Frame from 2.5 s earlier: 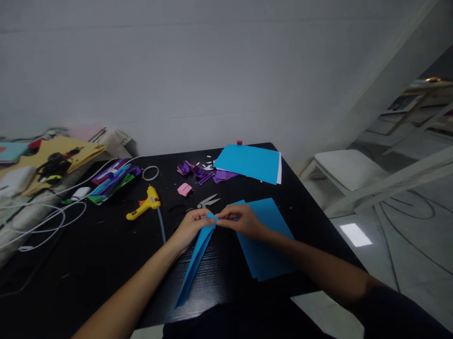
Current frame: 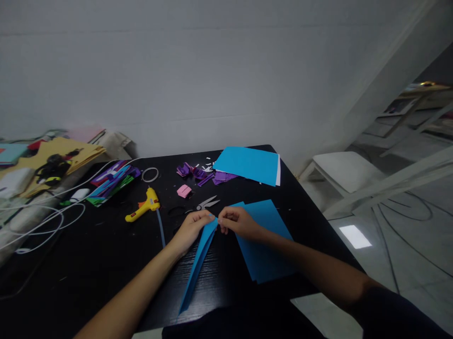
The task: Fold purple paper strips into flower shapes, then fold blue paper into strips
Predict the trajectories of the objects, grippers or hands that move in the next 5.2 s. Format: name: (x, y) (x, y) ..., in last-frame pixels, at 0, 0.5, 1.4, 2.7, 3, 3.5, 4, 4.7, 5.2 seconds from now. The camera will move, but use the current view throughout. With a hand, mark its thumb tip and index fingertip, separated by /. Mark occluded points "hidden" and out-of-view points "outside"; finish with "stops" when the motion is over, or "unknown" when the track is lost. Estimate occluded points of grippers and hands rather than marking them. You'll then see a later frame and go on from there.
folded blue paper strip: (200, 257) (203, 257) (208, 257) (231, 253) (233, 256) (235, 255) (238, 252) stops
left hand: (216, 217)/(213, 225) (214, 214)/(214, 223) (217, 218)/(215, 227) (220, 227)/(216, 230) (223, 226)/(216, 234) (223, 226)/(217, 234) (217, 222)/(219, 215) stops

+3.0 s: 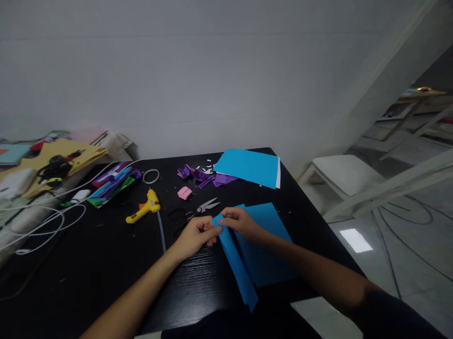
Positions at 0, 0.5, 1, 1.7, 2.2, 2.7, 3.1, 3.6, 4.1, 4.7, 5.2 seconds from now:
folded blue paper strip: (233, 258) (236, 257) (238, 254) (240, 253) (241, 253) (240, 253) (240, 253) (241, 253) (241, 253) (239, 257) (237, 256)
left hand: (224, 228)/(217, 236) (224, 228)/(218, 236) (217, 224)/(219, 217) (217, 225)/(219, 220) (218, 225)/(220, 219) (218, 226)/(220, 220) (218, 226)/(220, 220) (218, 226)/(220, 220) (217, 224)/(218, 216) (217, 220)/(215, 230) (216, 218)/(214, 228)

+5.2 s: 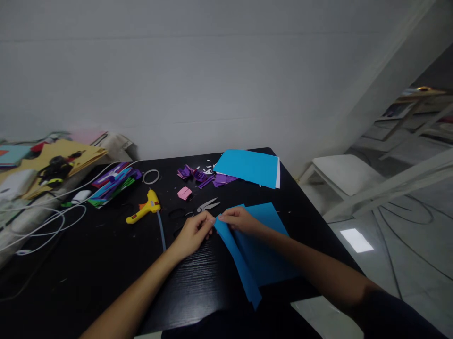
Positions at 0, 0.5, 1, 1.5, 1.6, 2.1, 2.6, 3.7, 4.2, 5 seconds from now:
folded blue paper strip: (237, 256) (237, 247) (237, 250) (230, 238) (227, 233) (217, 244) (219, 246) (219, 238) stops
left hand: (216, 218)/(214, 228) (212, 215)/(210, 225) (217, 218)/(214, 226) (206, 210)/(202, 219) (201, 208)/(198, 217) (196, 235)/(198, 233) (208, 244)/(217, 243) (206, 241)/(218, 237) (202, 241)/(214, 234) (212, 247)/(214, 242)
right hand: (217, 218)/(219, 225) (217, 217)/(214, 226) (214, 226)/(214, 235) (214, 224)/(215, 232) (216, 224)/(218, 232) (227, 240)/(233, 248) (231, 241)/(229, 238) (227, 235)/(219, 232) (229, 230)/(220, 230) (229, 240)/(225, 241)

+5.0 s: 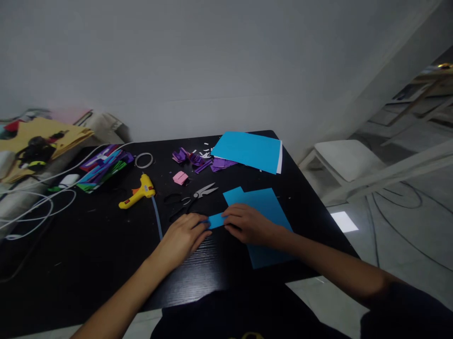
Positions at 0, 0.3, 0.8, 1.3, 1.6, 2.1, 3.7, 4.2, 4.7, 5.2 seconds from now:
left hand: (209, 232)/(211, 227) (208, 229)/(210, 226) (198, 231)/(204, 228) (200, 232)/(210, 229) (205, 234)/(212, 230) (212, 228)/(214, 229) (219, 236)/(226, 232) (211, 230)/(217, 233) (212, 228)/(215, 234) (213, 229)/(222, 226)
right hand: (227, 225)/(223, 226) (227, 223)/(227, 227) (221, 226)/(218, 230) (231, 218)/(226, 223) (233, 218)/(225, 223) (231, 224)/(230, 228) (240, 225)/(231, 226) (231, 225)/(233, 231) (231, 226)/(233, 233) (232, 227)/(225, 225)

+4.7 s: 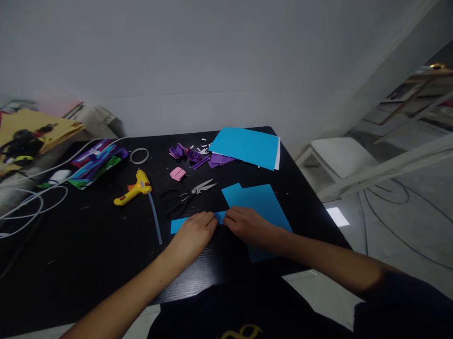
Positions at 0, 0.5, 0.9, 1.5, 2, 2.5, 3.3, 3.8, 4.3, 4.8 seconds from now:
folded blue paper strip: (214, 218) (214, 218) (214, 219) (215, 218) (208, 220) (203, 221) (202, 221) (205, 220) (203, 221) (207, 219)
left hand: (210, 224)/(213, 230) (211, 224)/(220, 222) (210, 227)/(219, 221) (203, 227)/(215, 218) (196, 228)/(206, 221) (178, 232)/(184, 225) (173, 232)/(176, 221) (194, 237)/(195, 221) (184, 236)/(187, 219) (185, 234)/(187, 219)
right hand: (229, 222)/(231, 228) (230, 223)/(223, 221) (233, 220)/(232, 213) (235, 219)/(236, 214) (224, 228)/(208, 220) (226, 231)/(208, 220) (223, 234)/(208, 221) (223, 234)/(208, 221) (195, 249)/(191, 226) (230, 234)/(224, 217)

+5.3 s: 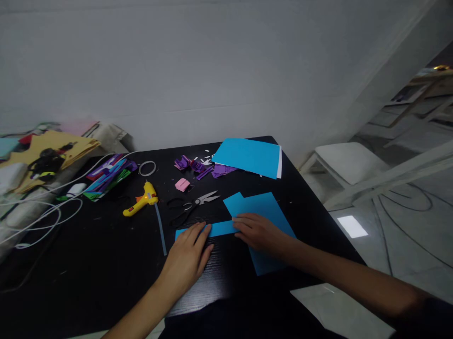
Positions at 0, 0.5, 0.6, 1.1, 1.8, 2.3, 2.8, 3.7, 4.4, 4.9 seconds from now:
left hand: (212, 245)/(214, 227) (207, 233)/(212, 224) (207, 232)/(211, 220) (206, 233)/(214, 227) (199, 232)/(207, 231) (204, 243)/(210, 229) (211, 251)/(211, 233) (202, 252)/(199, 230) (237, 261)/(235, 234) (196, 262)/(195, 242)
right hand: (236, 235)/(231, 228) (236, 218)/(233, 219) (234, 216)/(229, 214) (229, 230)/(223, 222) (229, 226)/(225, 220) (218, 253)/(213, 234) (227, 249)/(220, 231) (216, 263)/(210, 239) (242, 247)/(234, 231) (243, 246)/(235, 231)

